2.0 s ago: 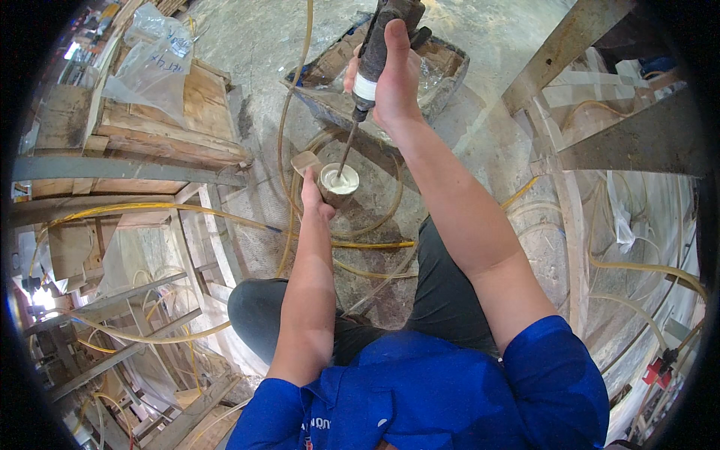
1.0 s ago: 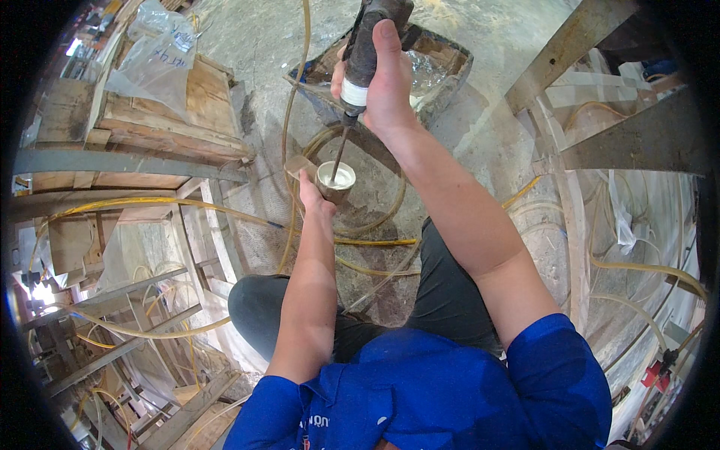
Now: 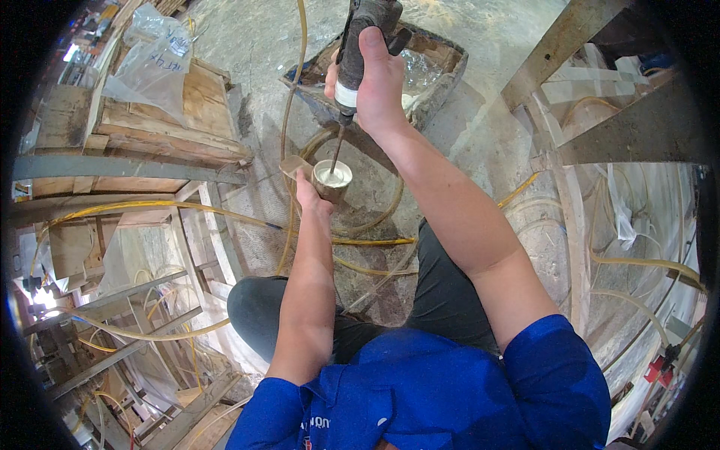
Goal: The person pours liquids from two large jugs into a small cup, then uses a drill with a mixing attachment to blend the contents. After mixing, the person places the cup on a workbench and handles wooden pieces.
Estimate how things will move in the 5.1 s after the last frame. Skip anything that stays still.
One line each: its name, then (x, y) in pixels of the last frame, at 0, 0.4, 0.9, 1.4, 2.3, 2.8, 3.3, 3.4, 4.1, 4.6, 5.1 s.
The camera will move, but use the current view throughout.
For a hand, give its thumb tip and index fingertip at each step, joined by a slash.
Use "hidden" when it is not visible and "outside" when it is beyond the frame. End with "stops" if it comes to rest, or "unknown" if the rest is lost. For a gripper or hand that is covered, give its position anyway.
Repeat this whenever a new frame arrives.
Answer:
pneumatic drill with mixing attachment: (354, 58) (360, 57) (361, 58) (373, 52) (369, 52) (364, 53) (360, 58) (363, 57) (382, 47) (370, 53) hidden
left hand: (298, 167)/(317, 165) (294, 167)/(314, 161) (293, 168)/(315, 162) (305, 163)/(333, 160) (293, 167)/(320, 159) (296, 165)/(319, 161) (309, 164)/(329, 164) (309, 163)/(328, 163) (308, 160)/(325, 160) stops
right hand: (373, 28)/(337, 59) (382, 26)/(341, 59) (389, 26)/(339, 56) (397, 20)/(355, 50) (404, 13)/(359, 47) (394, 16)/(351, 56) (385, 26)/(342, 56) (388, 24)/(346, 54) (410, 12)/(372, 43) (396, 13)/(358, 48) unknown

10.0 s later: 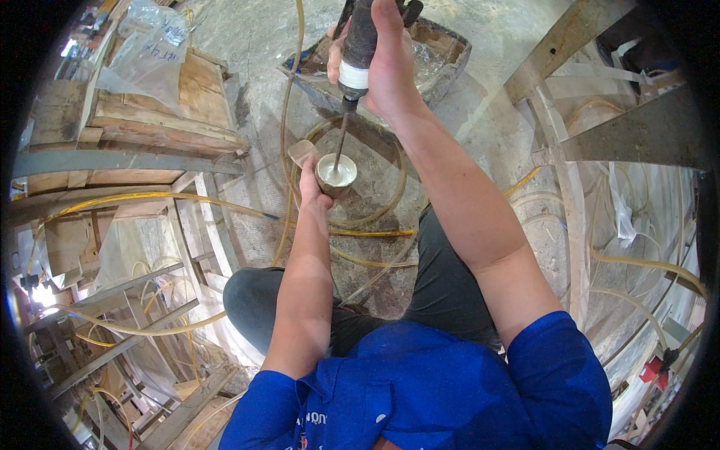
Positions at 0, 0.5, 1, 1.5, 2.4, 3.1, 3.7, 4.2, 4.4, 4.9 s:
pneumatic drill with mixing attachment: (360, 42) (360, 42) (367, 39) (367, 39) (382, 32) (411, 25) (418, 27) outside outside outside
small mixing cup with wooden base: (334, 174) (332, 174) (330, 172) (331, 172) (325, 170) (321, 166) (326, 167) (269, 176) (255, 178) (279, 214)
left hand: (310, 155)/(329, 154) (308, 155)/(327, 154) (308, 155)/(327, 153) (308, 154)/(328, 152) (300, 154)/(321, 148) (294, 153)/(313, 144) (299, 157)/(316, 148) (247, 178)/(259, 170) (224, 183)/(242, 163) (237, 205)/(256, 187)
right hand: outside/(345, 44) outside/(344, 42) outside/(346, 39) outside/(342, 40) outside/(372, 14) outside/(402, 9) (479, 9)/outside outside/(372, 3) outside outside

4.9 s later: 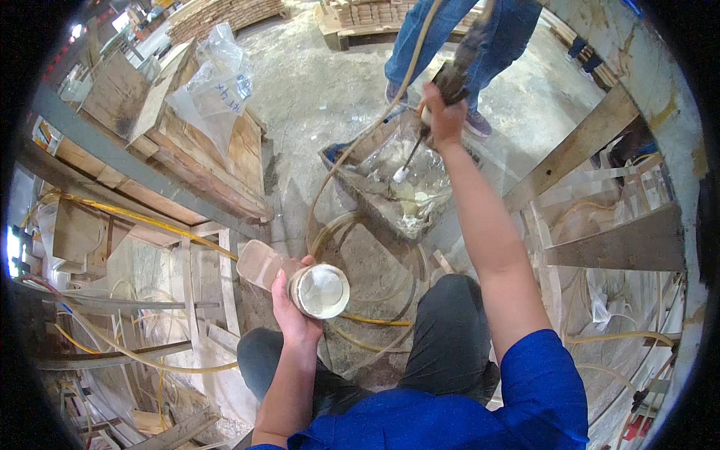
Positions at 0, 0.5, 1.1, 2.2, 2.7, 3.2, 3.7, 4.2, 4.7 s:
pneumatic drill with mixing attachment: (443, 96) (380, 190) (389, 203) (389, 203) hidden hidden hidden hidden hidden
small mixing cup with wooden base: (315, 289) (314, 297) (366, 348) hidden hidden hidden hidden hidden hidden
left hand: (279, 272)/(298, 260) (275, 277)/(296, 262) (348, 308)/(372, 308) unknown
right hand: (423, 89)/(425, 94) (387, 199)/(370, 183) (415, 242)/(408, 218) outside unknown

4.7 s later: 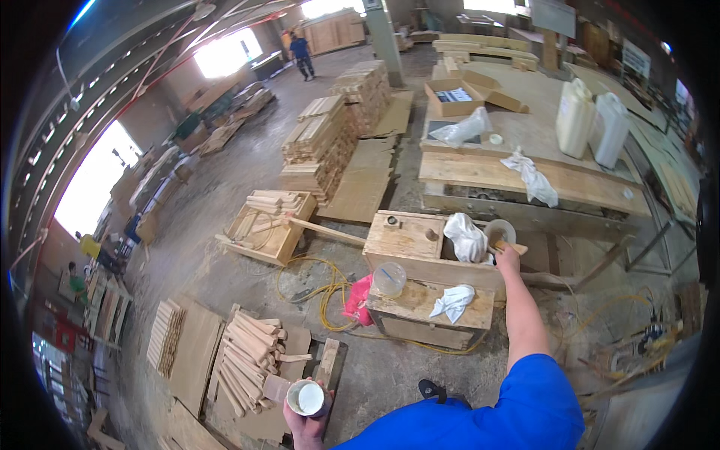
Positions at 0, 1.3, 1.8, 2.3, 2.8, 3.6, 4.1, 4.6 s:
small mixing cup with wooden base: (305, 398) outside outside (310, 420) (322, 409) (329, 409) stops
thin wooden stick: hidden (442, 326) (459, 300) hidden hidden hidden hidden hidden
left hand: (288, 393)/(301, 383) outside outside (293, 412)/(299, 400) (303, 398)/(312, 387) (309, 401)/(319, 390) stops
right hand: (494, 252)/(497, 246) (464, 316)/(455, 314) (467, 300)/(466, 296) (468, 297)/(467, 292) (471, 301)/(471, 298) (470, 305)/(473, 302) (473, 302)/(470, 298) (478, 301)/(476, 299)

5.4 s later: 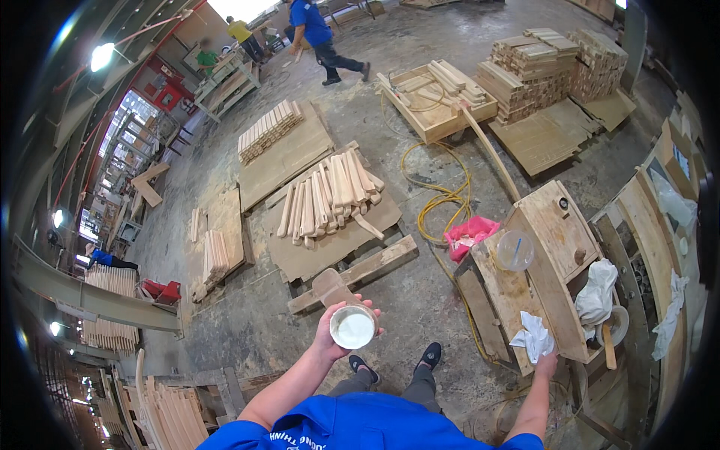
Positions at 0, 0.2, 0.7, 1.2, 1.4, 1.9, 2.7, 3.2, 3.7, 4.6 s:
small mixing cup with wooden base: (352, 326) (354, 323) (354, 323) (355, 323) (355, 324) (356, 326) (353, 324) (344, 322) (343, 316) (296, 331)
thin wooden stick: hidden hidden hidden hidden hidden hidden hidden (547, 388) (525, 382) (447, 354)
small white rag: (533, 336) (536, 336) (537, 337) (534, 336) (535, 336) (534, 338) (532, 339) (534, 339) (533, 340) (465, 350)
right hand: (545, 355)/(550, 353) (544, 355)/(549, 357) (542, 358)/(548, 362) (544, 356)/(547, 353) (544, 357)/(546, 353) (553, 355)/(555, 352) (549, 357)/(549, 351) (546, 357)/(546, 354) (544, 358)/(549, 352) (514, 342)/(498, 345)

